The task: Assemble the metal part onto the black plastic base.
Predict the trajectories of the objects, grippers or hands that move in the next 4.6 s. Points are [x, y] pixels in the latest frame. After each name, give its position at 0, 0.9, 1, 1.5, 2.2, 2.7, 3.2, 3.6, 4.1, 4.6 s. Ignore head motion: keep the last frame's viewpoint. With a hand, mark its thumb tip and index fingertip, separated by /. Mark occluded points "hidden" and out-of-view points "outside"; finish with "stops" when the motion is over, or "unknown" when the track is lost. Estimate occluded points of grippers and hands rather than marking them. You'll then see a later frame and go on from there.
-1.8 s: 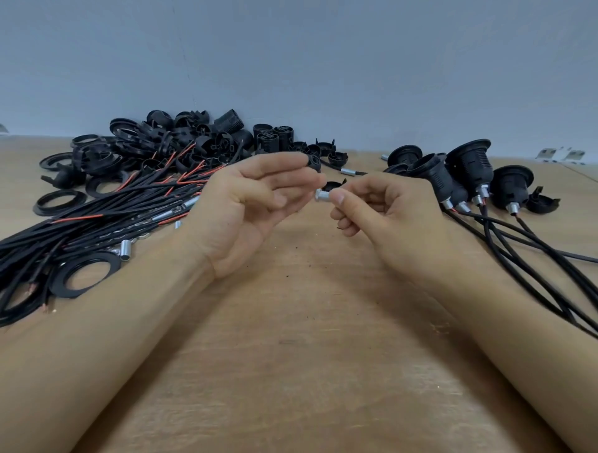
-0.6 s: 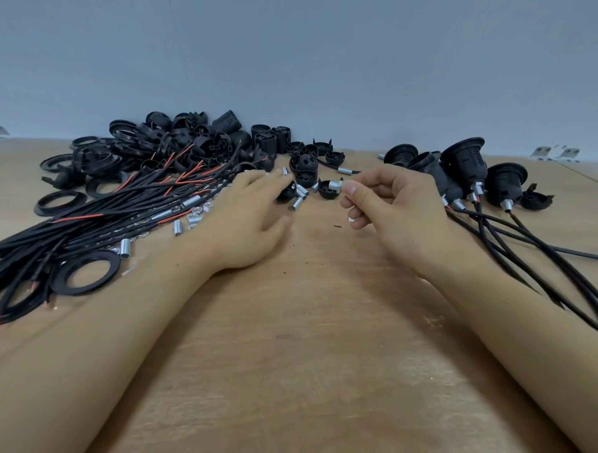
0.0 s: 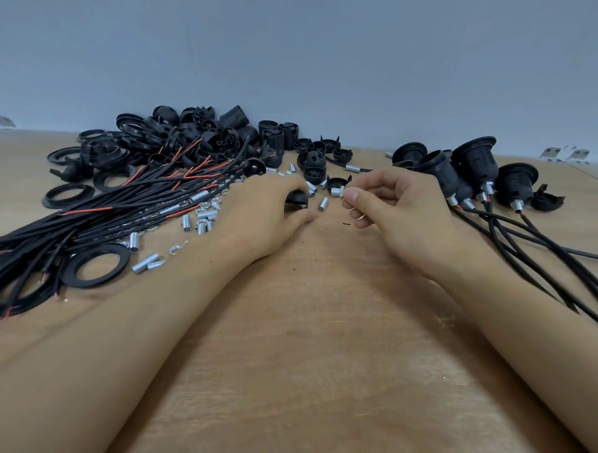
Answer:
black plastic base cap with prongs: [296, 199] [321, 190] [322, 191] [316, 201] [318, 198] [316, 201] [327, 194] [324, 185] [326, 187] [328, 191]
left hand: [317, 212]/[308, 189] [328, 211]/[329, 169] [330, 211]/[332, 173] [311, 163]/[328, 215] [317, 172]/[334, 184] [314, 175]/[333, 180] [325, 180]/[338, 161] [320, 180]/[329, 163] [325, 183]/[332, 165] [326, 185]/[334, 170]
right hand: [346, 192]/[345, 192] [341, 190]/[344, 181] [343, 190]/[344, 182] [339, 192]/[340, 184] [339, 195]/[340, 195] [336, 202]/[335, 201] [349, 180]/[345, 202] [351, 184]/[347, 175] [350, 178]/[352, 201] [354, 163]/[355, 202]

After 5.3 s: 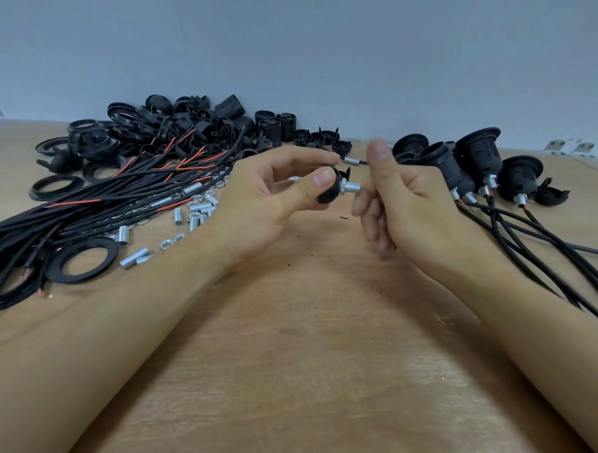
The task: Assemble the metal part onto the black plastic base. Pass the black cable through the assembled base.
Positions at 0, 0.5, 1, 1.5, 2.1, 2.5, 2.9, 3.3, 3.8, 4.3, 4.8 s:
silver threaded metal tube with nut: [350, 187] [345, 191] [349, 194] [351, 190] [376, 170] [394, 155] [414, 139] [413, 146] [402, 154] [406, 152] [399, 165]
black plastic base cap with prongs: [331, 186] [331, 191] [336, 194] [336, 186] [340, 179] [355, 145] [406, 116] [402, 128] [389, 136] [394, 133] [383, 149]
black cable with red and black wires: hidden hidden hidden hidden [233, 95] [318, 179] [307, 212] [299, 207] [264, 229] [214, 125] [308, 110]
left hand: [325, 175]/[335, 161] [335, 185]/[339, 165] [194, 177]/[177, 162] [190, 143]/[186, 143] [218, 100]/[235, 82] [331, 175]/[323, 154] [310, 195]/[306, 199] [282, 176]/[252, 181] [217, 185]/[196, 190] [212, 146]/[215, 127] [247, 108]/[256, 100]
right hand: [364, 145]/[357, 209] [350, 167]/[357, 219] [350, 169]/[351, 210] [354, 166]/[348, 202] [358, 160]/[352, 197] [370, 143]/[340, 166] [420, 117]/[401, 149] [418, 126]/[403, 157] [403, 136]/[392, 164] [407, 134]/[396, 162] [391, 171]/[396, 157]

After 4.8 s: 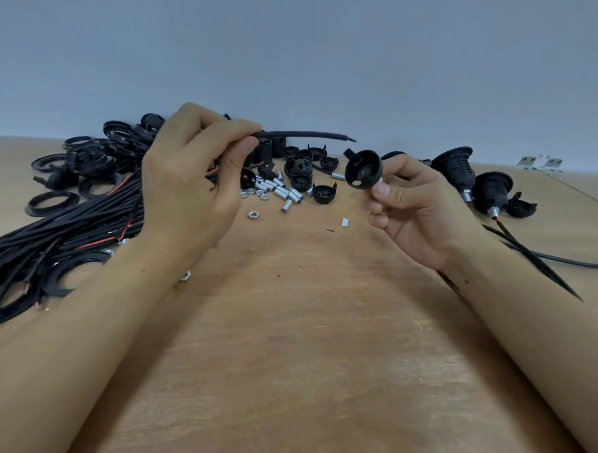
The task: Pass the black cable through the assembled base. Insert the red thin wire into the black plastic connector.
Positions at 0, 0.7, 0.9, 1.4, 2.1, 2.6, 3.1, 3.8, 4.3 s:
silver threaded metal tube with nut: [377, 183] [375, 182] [374, 183] [346, 202] [332, 221] hidden hidden hidden hidden
black plastic base cap with prongs: [363, 169] [360, 168] [357, 171] [326, 198] [315, 216] [370, 218] hidden hidden hidden
black cable with red and black wires: [294, 134] [300, 156] [299, 159] [294, 193] [283, 210] [318, 213] [338, 199] [291, 207] [340, 238]
left hand: [238, 132]/[247, 124] [245, 146]/[256, 140] [245, 146]/[256, 142] [268, 185]/[276, 186] [304, 217]/[314, 184] [310, 213]/[309, 208] [286, 193]/[291, 191] [283, 203]/[272, 206] [258, 124]/[257, 129]
right hand: [370, 189]/[374, 176] [370, 192]/[377, 186] [369, 195]/[375, 189] [342, 213]/[347, 207] [331, 223]/[326, 221] [322, 222]/[315, 184] [330, 202]/[324, 199] [297, 209]/[300, 214] [318, 196]/[324, 195]

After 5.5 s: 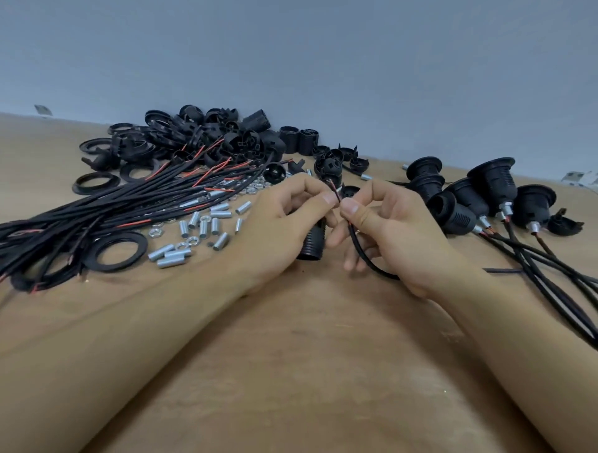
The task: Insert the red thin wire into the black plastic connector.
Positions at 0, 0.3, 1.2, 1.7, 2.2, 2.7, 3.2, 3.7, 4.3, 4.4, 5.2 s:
black cable with red and black wires: [362, 253] [363, 250] [375, 209] [377, 213] [374, 216] [371, 229] [372, 226] [374, 234] [352, 193] [348, 188] [375, 241]
black threaded socket shell: [312, 241] [313, 234] [310, 226] [308, 223] [311, 227] [308, 226] [314, 230] [318, 234] [310, 221] [311, 223] [312, 227]
left hand: [335, 198]/[335, 210] [337, 190]/[333, 203] [347, 258]/[335, 204] [336, 242]/[325, 223] [338, 243]/[329, 232] [336, 241]/[330, 232] [337, 254]/[338, 244] [337, 257]/[338, 252] [339, 247]/[324, 235] [340, 248]/[327, 236] [337, 250]/[332, 241]
right hand: [340, 201]/[348, 217] [344, 197]/[348, 212] [340, 200]/[345, 206] [336, 211]/[344, 227] [334, 215]/[346, 227] [330, 215]/[334, 222] [330, 215]/[333, 218] [331, 220]/[332, 223] [346, 194]/[331, 188] [349, 191]/[334, 180] [338, 231]/[339, 234]

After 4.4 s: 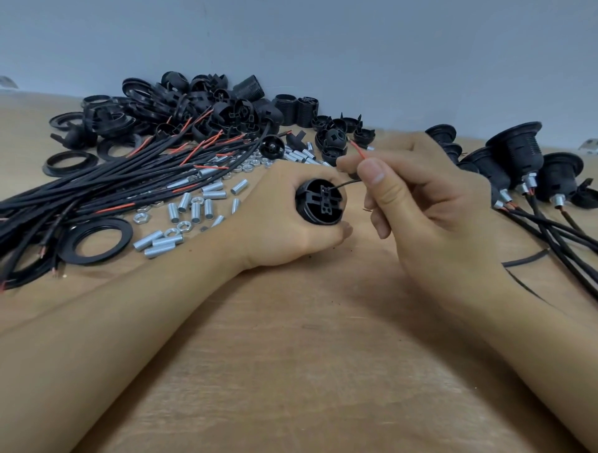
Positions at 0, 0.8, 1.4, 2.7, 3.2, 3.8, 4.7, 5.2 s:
silver threaded metal tube with nut: hidden hidden hidden hidden hidden [435, 181] [421, 212] [403, 211]
black plastic base cap with prongs: hidden hidden hidden [490, 289] [453, 225] [407, 175] [399, 193] [374, 202]
black cable with red and black wires: [365, 159] [395, 221] [397, 227] [408, 255] [382, 203] [380, 174] [369, 177] [339, 197]
black threaded socket shell: [320, 202] [320, 206] [323, 209] [315, 198] [282, 169] [291, 181] [309, 189] [309, 197]
left hand: [353, 230]/[339, 217] [349, 233]/[345, 222] [343, 231]/[330, 225] [331, 212]/[314, 212] [305, 182]/[289, 183] [305, 186]/[295, 184] [324, 196]/[313, 194] [319, 201]/[305, 196]
right hand: [367, 163]/[348, 149] [351, 210]/[353, 214] [355, 210]/[354, 212] [559, 351]/[436, 257] [457, 267]/[412, 194] [376, 204]/[383, 159] [363, 196]/[361, 184] [352, 212]/[335, 182]

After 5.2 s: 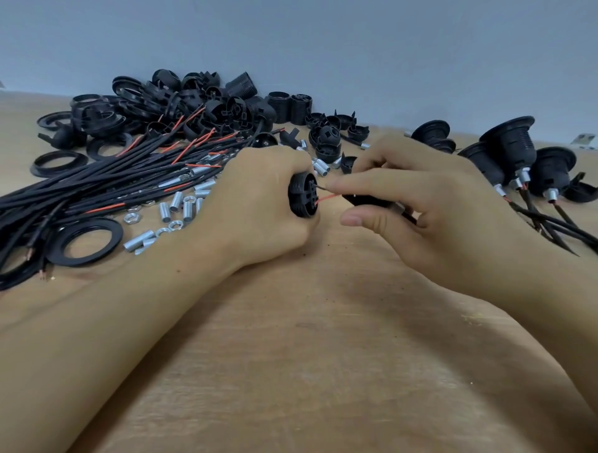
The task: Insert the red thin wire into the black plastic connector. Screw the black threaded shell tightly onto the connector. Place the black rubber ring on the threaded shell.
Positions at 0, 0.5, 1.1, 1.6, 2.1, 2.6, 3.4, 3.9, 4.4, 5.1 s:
black plastic base cap with prongs: [368, 198] [377, 176] [388, 189] [376, 189] [363, 175] [358, 189] [358, 190] [346, 202] [350, 209] [352, 213]
black cable with red and black wires: [333, 194] [354, 178] [352, 187] [357, 181] [346, 175] [345, 188] [380, 226] [406, 256] hidden hidden
black threaded socket shell: [303, 194] [314, 191] [317, 185] [325, 183] [320, 178] [325, 185] [321, 185] [312, 194] [332, 208] [324, 213]
left hand: [313, 199]/[299, 193] [327, 207]/[317, 160] [309, 201]/[323, 174] [320, 198]/[332, 167] [315, 195]/[328, 162] [315, 205]/[337, 154] [318, 138]/[331, 155] [309, 137]/[346, 178] [307, 162]/[328, 176] [209, 133]/[204, 134]
right hand: [346, 208]/[329, 178] [350, 200]/[349, 147] [362, 194]/[335, 181] [353, 200]/[331, 139] [343, 200]/[340, 143] [340, 208]/[339, 165] [345, 210]/[340, 164] [345, 206]/[334, 169] [345, 214]/[340, 181] [341, 216]/[338, 181]

